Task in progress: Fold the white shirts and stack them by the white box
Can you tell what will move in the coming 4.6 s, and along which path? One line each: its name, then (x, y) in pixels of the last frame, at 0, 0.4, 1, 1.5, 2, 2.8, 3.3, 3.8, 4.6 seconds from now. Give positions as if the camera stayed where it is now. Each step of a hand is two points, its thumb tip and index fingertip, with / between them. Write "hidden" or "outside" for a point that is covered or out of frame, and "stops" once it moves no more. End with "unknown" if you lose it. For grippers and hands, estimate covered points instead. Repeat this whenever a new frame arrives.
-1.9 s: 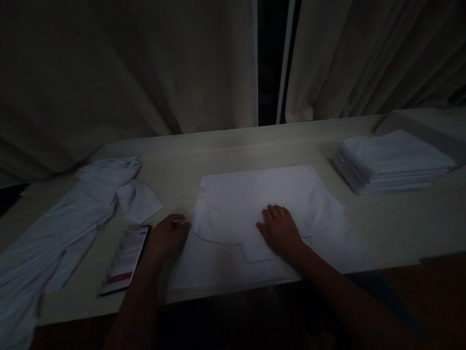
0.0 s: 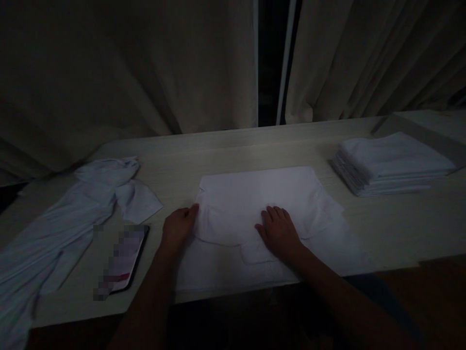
left hand: (197, 208)/(196, 216) (198, 215)/(193, 218) (257, 243)/(252, 218) stops
right hand: (259, 225)/(262, 213) (259, 226)/(262, 213) (336, 205)/(340, 197) (335, 203)/(339, 199) (334, 204)/(342, 197) (333, 203)/(328, 199) (337, 200)/(332, 207) (325, 201)/(330, 197) unknown

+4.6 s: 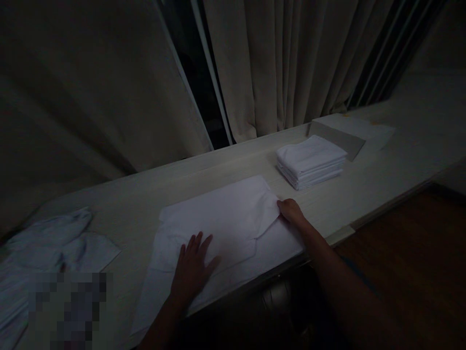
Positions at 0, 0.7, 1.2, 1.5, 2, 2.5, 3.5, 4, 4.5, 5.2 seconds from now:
white shirt: (219, 243) (219, 243) (219, 243) (218, 242) (219, 240) (223, 242) (223, 240) (218, 266) (221, 270) (222, 264)

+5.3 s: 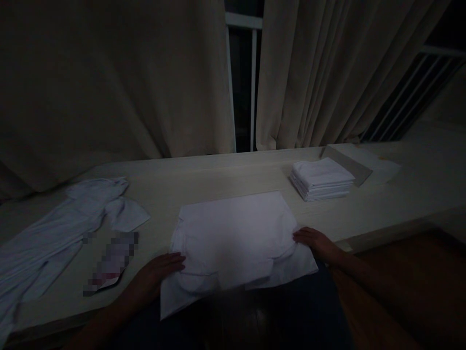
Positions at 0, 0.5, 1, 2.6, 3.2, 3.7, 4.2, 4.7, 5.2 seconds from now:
white shirt: (236, 243) (234, 238) (232, 210) (237, 219) (234, 221) (233, 220) (231, 217) (227, 215) (228, 214)
left hand: (174, 279)/(184, 267) (175, 261)/(181, 255) (188, 212)/(188, 221) (184, 220)/(182, 227) (179, 221)/(177, 231) (181, 213)/(176, 219) (233, 236)/(235, 222) (229, 229)/(229, 216) (208, 220)/(201, 210)
right hand: (302, 247)/(291, 239) (298, 232)/(294, 232) (279, 205)/(278, 207) (285, 194)/(284, 196) (283, 196)/(283, 197) (283, 196)/(284, 194) (228, 229)/(227, 218) (231, 227)/(231, 214) (231, 229)/(230, 215)

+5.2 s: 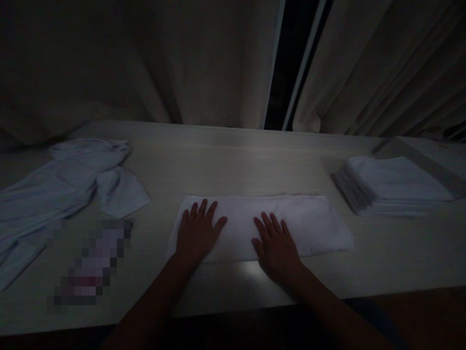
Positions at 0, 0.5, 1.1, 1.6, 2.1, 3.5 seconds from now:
left hand: (225, 220)/(215, 203) (227, 224)/(214, 205) (266, 250)/(258, 224) (265, 248)/(259, 223) (265, 246)/(259, 222) (265, 243)/(259, 220)
right hand: (256, 241)/(256, 219) (257, 241)/(256, 221) (264, 230)/(264, 213) (261, 231)/(259, 213) (273, 222)/(275, 204) (352, 231)/(350, 235)

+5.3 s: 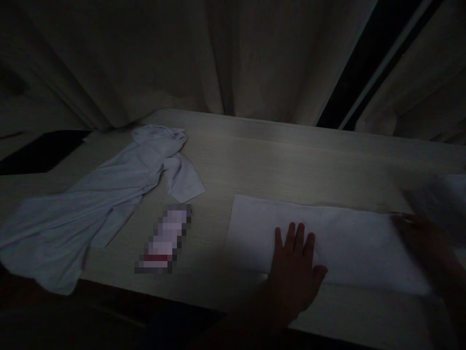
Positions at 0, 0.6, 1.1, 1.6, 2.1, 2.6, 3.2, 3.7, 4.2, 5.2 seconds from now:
left hand: (329, 270)/(317, 235) (327, 268)/(316, 235) (308, 254)/(297, 224) (266, 218)/(252, 199) (304, 242)/(295, 215) (306, 248)/(301, 219) (319, 262)/(320, 236) (289, 245)/(277, 215) (272, 233)/(250, 208) unknown

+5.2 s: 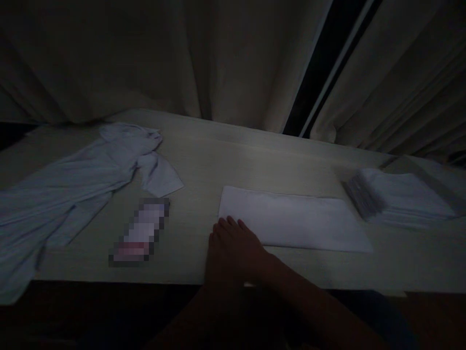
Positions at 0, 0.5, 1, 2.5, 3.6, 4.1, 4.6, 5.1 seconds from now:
right hand: (216, 247)/(213, 227) (208, 207)/(216, 190) (217, 233)/(223, 206) (311, 252)/(320, 232) (309, 202)/(315, 192) (280, 200)/(283, 189) (267, 231)/(268, 212) (320, 230)/(322, 214)

